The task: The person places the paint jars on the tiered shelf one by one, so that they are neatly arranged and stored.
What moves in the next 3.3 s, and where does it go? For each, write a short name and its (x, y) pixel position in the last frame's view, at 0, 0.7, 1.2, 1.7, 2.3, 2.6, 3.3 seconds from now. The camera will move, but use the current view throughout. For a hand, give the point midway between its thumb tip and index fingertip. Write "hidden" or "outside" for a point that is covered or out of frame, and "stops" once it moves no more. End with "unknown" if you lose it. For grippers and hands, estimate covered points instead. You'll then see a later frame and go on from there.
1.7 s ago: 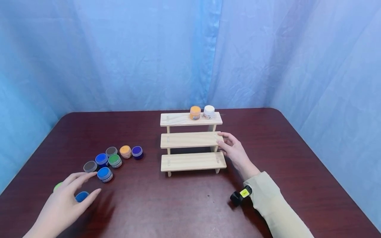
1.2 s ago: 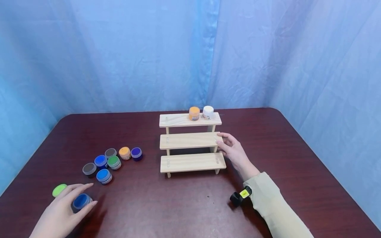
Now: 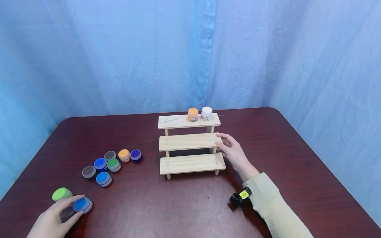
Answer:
blue paint jar: (83, 205) (83, 205) (83, 202) (90, 193) (104, 181) (109, 177) (127, 159)
left hand: (89, 204) (91, 202) (91, 200) (97, 191) (110, 179) (116, 174) (132, 158)

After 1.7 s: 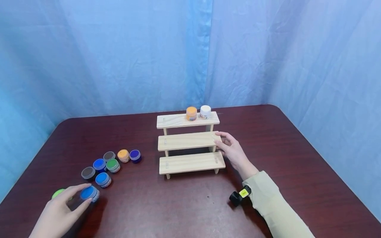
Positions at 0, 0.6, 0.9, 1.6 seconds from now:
blue paint jar: (90, 194) (103, 182) (108, 178) (125, 160)
left hand: (97, 191) (110, 179) (115, 175) (131, 158)

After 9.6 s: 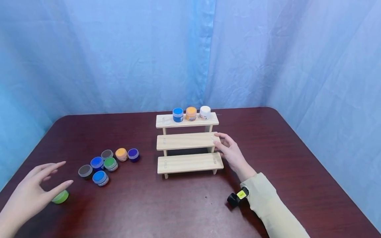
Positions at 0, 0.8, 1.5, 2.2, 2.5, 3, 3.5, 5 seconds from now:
lime green paint jar: (60, 196) (60, 196) (58, 195) (58, 196) (58, 195) (56, 196) (51, 191) (83, 155)
left hand: (74, 172) (71, 186) (66, 191) (66, 192) (66, 192) (64, 192) (61, 185) (90, 150)

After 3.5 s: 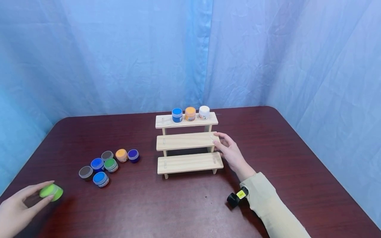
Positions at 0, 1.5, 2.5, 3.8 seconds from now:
lime green paint jar: (52, 192) (83, 156) (115, 134) (147, 122)
left hand: (62, 186) (90, 151) (120, 131) (153, 120)

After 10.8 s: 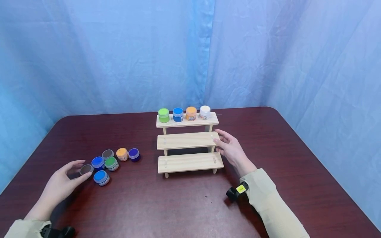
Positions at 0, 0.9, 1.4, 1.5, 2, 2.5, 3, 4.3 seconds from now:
dark brown paint jar: (86, 171) (86, 171) (86, 171) (86, 171) (86, 171) (86, 171) (86, 171) (79, 160)
left hand: (93, 166) (94, 169) (94, 169) (93, 170) (93, 170) (94, 170) (93, 170) (86, 158)

